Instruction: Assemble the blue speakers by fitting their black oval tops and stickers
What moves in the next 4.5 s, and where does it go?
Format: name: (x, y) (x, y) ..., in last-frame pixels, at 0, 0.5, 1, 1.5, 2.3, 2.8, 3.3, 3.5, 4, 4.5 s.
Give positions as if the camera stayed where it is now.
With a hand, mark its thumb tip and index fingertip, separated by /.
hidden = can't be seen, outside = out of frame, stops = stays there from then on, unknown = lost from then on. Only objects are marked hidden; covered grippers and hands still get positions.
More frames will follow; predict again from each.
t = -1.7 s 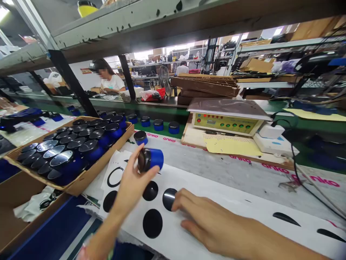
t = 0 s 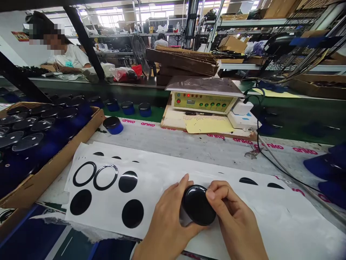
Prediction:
blue speaker with black top: (113, 125) (113, 125) (113, 125) (113, 125) (113, 125) (113, 125) (106, 126) (117, 165) (123, 163) (200, 210)
left hand: (203, 223)/(187, 175) (201, 222)/(189, 176) (199, 220)/(189, 177) (200, 220)/(190, 177) (192, 219)/(206, 188) (165, 106)/(160, 101) (119, 133)/(105, 119) (119, 167)/(105, 160) (126, 162)/(109, 155) (204, 229)/(201, 184)
right hand: (209, 190)/(212, 206) (208, 190)/(211, 202) (208, 190)/(213, 203) (208, 191)/(212, 202) (221, 191)/(209, 188) unknown

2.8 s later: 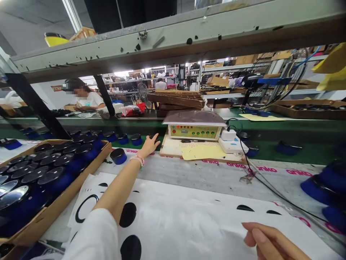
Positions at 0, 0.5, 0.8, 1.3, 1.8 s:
blue speaker with black top: (118, 156) (112, 158) (116, 195) (122, 192) (194, 243)
left hand: (162, 137)/(158, 133) (123, 163)/(113, 152) (121, 195)/(109, 189) (126, 191)/(113, 184) outside/(190, 210)

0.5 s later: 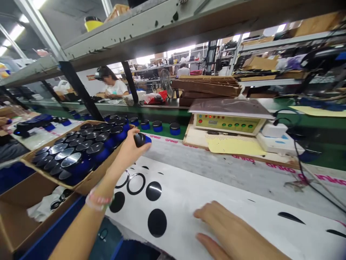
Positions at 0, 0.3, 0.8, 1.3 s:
blue speaker with black top: (142, 140) (147, 173) (151, 172) (226, 235)
left hand: (151, 147)/(142, 135) (151, 174)/(140, 167) (156, 171)/(143, 164) outside/(225, 203)
right hand: (189, 229)/(182, 224) (153, 235)/(151, 218) (154, 228)/(156, 231) unknown

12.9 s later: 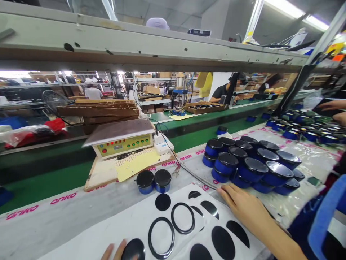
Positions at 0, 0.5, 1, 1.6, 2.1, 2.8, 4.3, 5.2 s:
blue speaker with black top: (145, 181) (145, 181) (145, 181) (124, 200) (127, 212) (129, 205) (120, 187) (116, 188)
blue speaker with black top: (163, 181) (163, 181) (163, 181) (163, 181) (163, 181) (163, 181) (163, 181) (134, 215)
black cable with plug: (208, 185) (232, 195) (224, 167) (147, 199) (142, 209) (150, 203) (170, 162) (149, 206)
right hand: (221, 191)/(220, 192) (241, 188)/(243, 191) (236, 166)/(237, 156) (141, 198)/(136, 204) (144, 210)/(136, 210) (148, 205)/(140, 210) (169, 164)/(176, 174) (151, 208)/(158, 223)

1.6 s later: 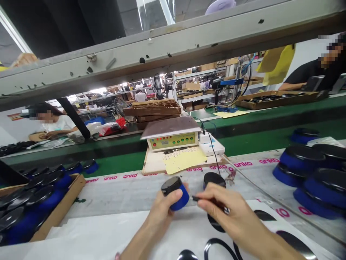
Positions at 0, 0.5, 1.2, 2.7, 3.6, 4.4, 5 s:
blue speaker with black top: (175, 193) (179, 205) (182, 200) (169, 180) (166, 179) stops
blue speaker with black top: (214, 182) (214, 182) (214, 182) (214, 182) (184, 210) (186, 206) (184, 204)
black cable with plug: (203, 200) (197, 208) (202, 205) (226, 166) (205, 208) (205, 213) (208, 214)
left hand: (181, 189)/(180, 181) (176, 202)/(182, 188) (191, 215)/(180, 190) (176, 180)/(169, 169) (174, 186)/(193, 192) (197, 221)/(187, 191) (185, 214)/(195, 216)
right hand: (198, 198)/(193, 201) (199, 210)/(192, 207) (201, 206)/(192, 208) (226, 168)/(235, 182) (210, 212)/(217, 231) (204, 209)/(205, 221) (202, 213)/(198, 218)

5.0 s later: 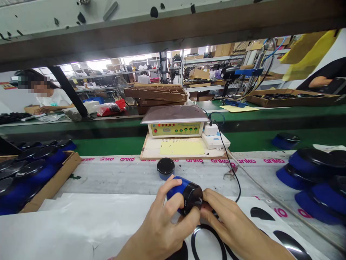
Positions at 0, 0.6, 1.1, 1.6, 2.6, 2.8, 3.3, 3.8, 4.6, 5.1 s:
blue speaker with black top: (184, 196) (182, 177) (181, 161) stops
blue speaker with black top: hidden hidden outside (272, 165) (209, 186) (212, 187) (206, 188) (210, 167) (208, 162) (207, 157)
blue speaker with black top: hidden (273, 141) (273, 141) (273, 141) (273, 141) (273, 141) (273, 141) (258, 142) (199, 174) (190, 178)
black cable with plug: (208, 207) (234, 173) hidden hidden (230, 191) (233, 194) (226, 196) (258, 163) (248, 167) (225, 187)
left hand: (186, 207)/(197, 210) (190, 186)/(187, 161) outside/(324, 168) (289, 158)/(263, 146) (217, 207)/(228, 174) (215, 204)/(235, 195) (213, 208)/(213, 167) (218, 180)/(212, 161) (204, 156)/(224, 168) (190, 156)/(202, 161)
right hand: (202, 206)/(198, 210) (224, 182)/(220, 180) unknown

